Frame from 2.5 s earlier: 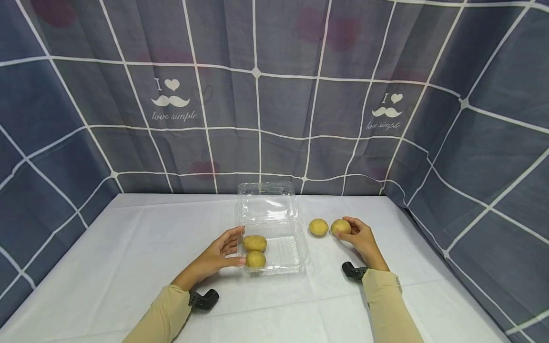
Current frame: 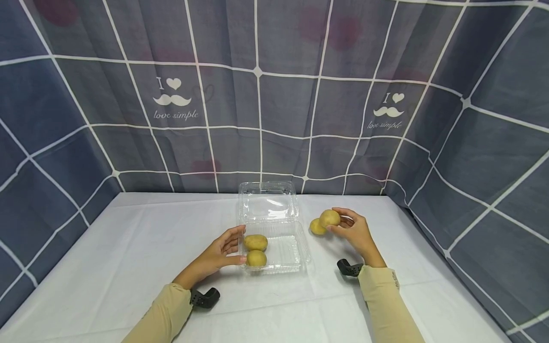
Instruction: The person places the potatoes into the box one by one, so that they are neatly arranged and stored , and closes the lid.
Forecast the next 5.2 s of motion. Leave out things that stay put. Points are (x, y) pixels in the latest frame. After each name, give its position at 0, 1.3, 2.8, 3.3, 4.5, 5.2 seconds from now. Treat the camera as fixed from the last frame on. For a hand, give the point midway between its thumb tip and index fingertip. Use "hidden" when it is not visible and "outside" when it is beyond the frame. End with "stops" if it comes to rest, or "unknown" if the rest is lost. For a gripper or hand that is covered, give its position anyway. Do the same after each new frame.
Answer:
round yellow potato: (330, 219) (315, 221) (299, 230) (293, 234) (282, 246) (281, 251)
right hand: (330, 220) (315, 223) (298, 233) (291, 236) (279, 249) (277, 254)

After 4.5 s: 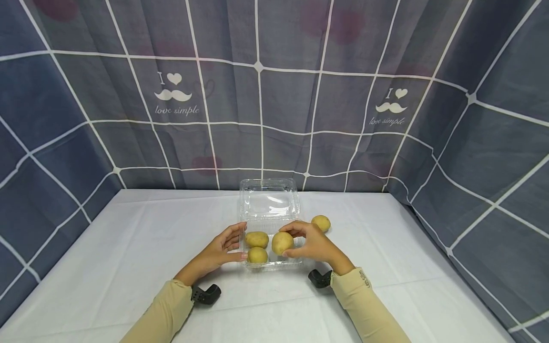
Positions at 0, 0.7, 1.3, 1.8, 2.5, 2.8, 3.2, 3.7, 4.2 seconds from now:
right hand: (279, 245) (277, 251) (276, 254) (276, 254) (276, 252) (277, 250) (278, 246) (282, 240) (288, 233)

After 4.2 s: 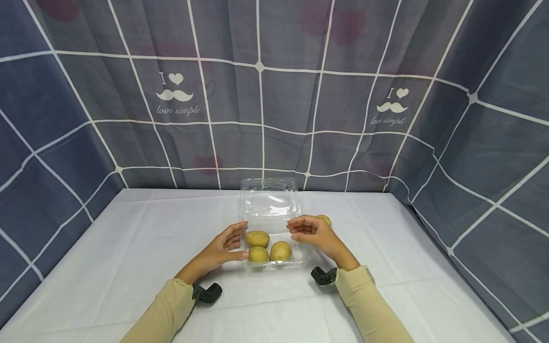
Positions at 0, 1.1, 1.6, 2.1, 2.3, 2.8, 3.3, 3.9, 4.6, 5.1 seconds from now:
right hand: (288, 233) (308, 218) (320, 212) (327, 213) (328, 215) (327, 218) (325, 222) (323, 224) stops

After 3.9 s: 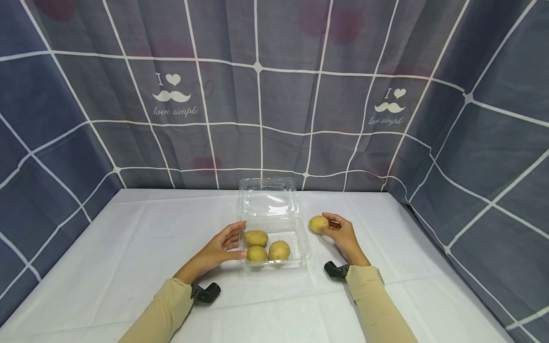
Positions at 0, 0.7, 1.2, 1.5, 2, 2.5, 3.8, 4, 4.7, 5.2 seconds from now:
oval yellow potato: (318, 224) (319, 224) (317, 222) (313, 222) (308, 222) (301, 221) (287, 223) (286, 223) (281, 227) (280, 228)
right hand: (321, 224) (321, 225) (319, 223) (314, 222) (309, 224) (302, 222) (286, 223) (286, 223) (280, 227) (279, 228)

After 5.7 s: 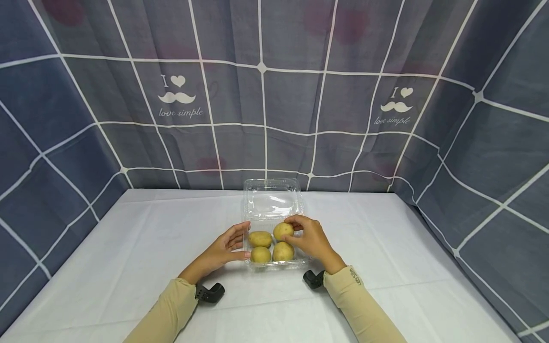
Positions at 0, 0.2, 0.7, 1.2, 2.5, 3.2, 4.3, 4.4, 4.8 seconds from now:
right hand: (281, 232) (281, 233) (281, 234) (284, 233) (302, 218) (308, 221) (304, 224) stops

